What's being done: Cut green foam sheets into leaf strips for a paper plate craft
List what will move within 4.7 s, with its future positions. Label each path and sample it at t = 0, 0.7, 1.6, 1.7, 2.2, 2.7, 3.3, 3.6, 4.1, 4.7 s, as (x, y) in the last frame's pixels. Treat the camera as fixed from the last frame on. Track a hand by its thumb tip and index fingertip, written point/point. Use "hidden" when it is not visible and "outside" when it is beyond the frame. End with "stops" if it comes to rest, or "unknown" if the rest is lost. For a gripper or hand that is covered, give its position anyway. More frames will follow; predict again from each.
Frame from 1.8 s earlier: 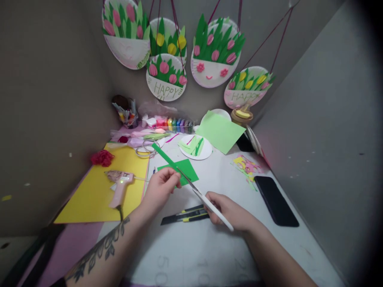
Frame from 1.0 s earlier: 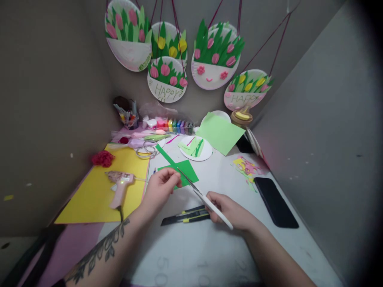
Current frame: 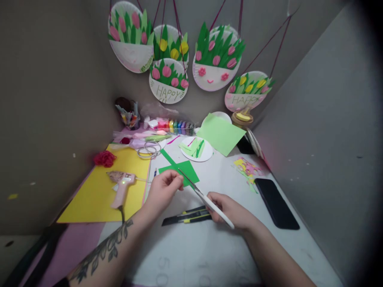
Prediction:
green leaf-shaped strip: (175, 167) (177, 168) (181, 174) (182, 175) (185, 177) (187, 179) (189, 183) (192, 188) (193, 193) (193, 196)

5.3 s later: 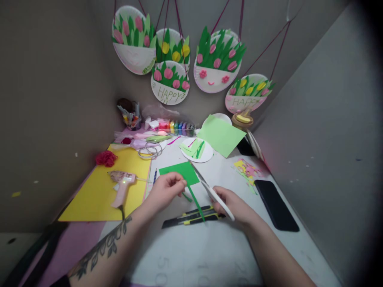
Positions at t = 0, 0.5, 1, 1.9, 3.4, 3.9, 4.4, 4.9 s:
white-handled scissors: (212, 191) (209, 182) stops
green leaf-shaped strip: (195, 200) (184, 183) (205, 198) (200, 197) (197, 188) (201, 192) (190, 181) (197, 190)
left hand: (187, 182)/(183, 188) (175, 168)/(170, 172) (197, 186)/(192, 190) (199, 192)/(193, 197) (186, 176)/(177, 183) (198, 189)/(192, 194) (185, 178)/(180, 186) (187, 182)/(184, 186)
right hand: (213, 209)/(215, 203) (219, 188)/(215, 181) (207, 203)/(201, 209) (201, 204)/(205, 209) (206, 199)/(207, 201) (204, 197)/(205, 200) (213, 191)/(211, 189) (209, 200)/(209, 205)

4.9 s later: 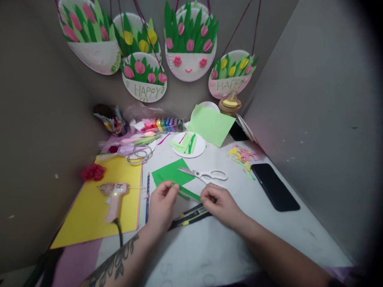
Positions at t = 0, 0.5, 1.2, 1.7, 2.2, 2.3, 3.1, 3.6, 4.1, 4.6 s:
green leaf-shaped strip: (189, 192) (208, 171) (193, 146) (191, 144) stops
thin green offcut strip: (183, 196) (183, 196) (183, 196) (183, 196) (196, 167) (206, 162) (211, 162) stops
left hand: (178, 185)/(176, 189) (167, 176)/(166, 180) (153, 170)/(154, 174) (167, 189)/(169, 189) (168, 184)/(168, 183) (173, 191)/(173, 184) (172, 189)/(173, 187) (169, 185)/(170, 186) (169, 180)/(169, 186) (168, 180)/(169, 185)
right hand: (205, 199)/(205, 204) (211, 179)/(213, 184) (193, 151)/(197, 154) (190, 178)/(190, 178) (206, 169)/(205, 167) (208, 169)/(210, 159) (193, 185)/(185, 187) (188, 178)/(187, 181) (185, 176)/(186, 180) (185, 175)/(185, 178)

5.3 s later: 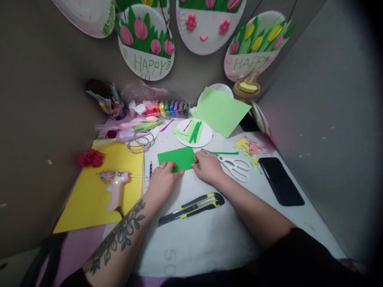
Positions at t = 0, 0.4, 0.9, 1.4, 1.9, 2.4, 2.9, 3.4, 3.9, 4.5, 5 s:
left hand: (178, 176)/(183, 172) (163, 180)/(165, 182) (154, 175)/(160, 174) (171, 177)/(175, 175) (172, 175)/(174, 175) (176, 174)/(178, 173) (175, 173)/(175, 173) (176, 170)/(175, 172) (165, 171)/(164, 173) (170, 172)/(170, 174) (168, 170)/(170, 176)
right hand: (194, 164)/(195, 162) (198, 162)/(198, 161) (204, 158)/(199, 159) (189, 171)/(189, 173) (190, 169)/(188, 170) (187, 169)/(186, 170) (187, 168)/(187, 169) (180, 168)/(182, 169) (195, 163)/(195, 165) (185, 168)/(186, 169) (194, 163)/(194, 165)

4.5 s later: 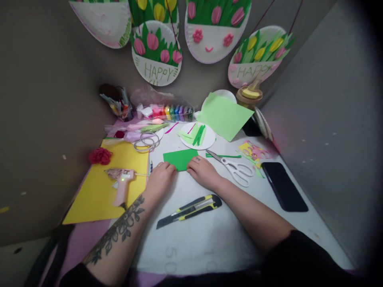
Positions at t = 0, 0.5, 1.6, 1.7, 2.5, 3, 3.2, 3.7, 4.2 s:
left hand: (174, 172)/(174, 174) (172, 170)/(173, 176) (162, 169)/(168, 168) (161, 166)/(166, 165) (170, 171)/(171, 176) (172, 172)/(176, 169) (177, 174)/(183, 171) (166, 178)/(166, 182) (166, 177)/(171, 172)
right hand: (188, 169)/(189, 170) (197, 164)/(197, 167) (203, 164)/(201, 163) (203, 164)/(201, 162) (193, 165)/(194, 168) (194, 165)/(193, 165) (189, 170)/(185, 169) (203, 170)/(197, 168) (209, 167)/(203, 167)

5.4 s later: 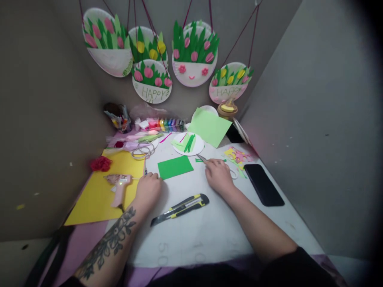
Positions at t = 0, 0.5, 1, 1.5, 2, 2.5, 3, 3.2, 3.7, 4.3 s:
black and yellow utility knife: (181, 209) (178, 211) (209, 177) (209, 178) (207, 179) (206, 176) (206, 176) (204, 176) (204, 177) (203, 174)
left hand: (156, 183)/(158, 185) (174, 173)/(176, 176) (168, 174)/(176, 175) (176, 177)/(180, 177) (178, 176)/(181, 177) (176, 177)/(179, 178) (177, 177)/(178, 179) (177, 177)/(178, 179) (177, 177)/(178, 178) (175, 177)/(174, 180)
right hand: (208, 170)/(203, 165) (183, 220)/(180, 206) (208, 178)/(203, 171) (209, 180)/(202, 173) (207, 181)/(200, 175) (206, 178)/(199, 171) (206, 177)/(199, 172) stops

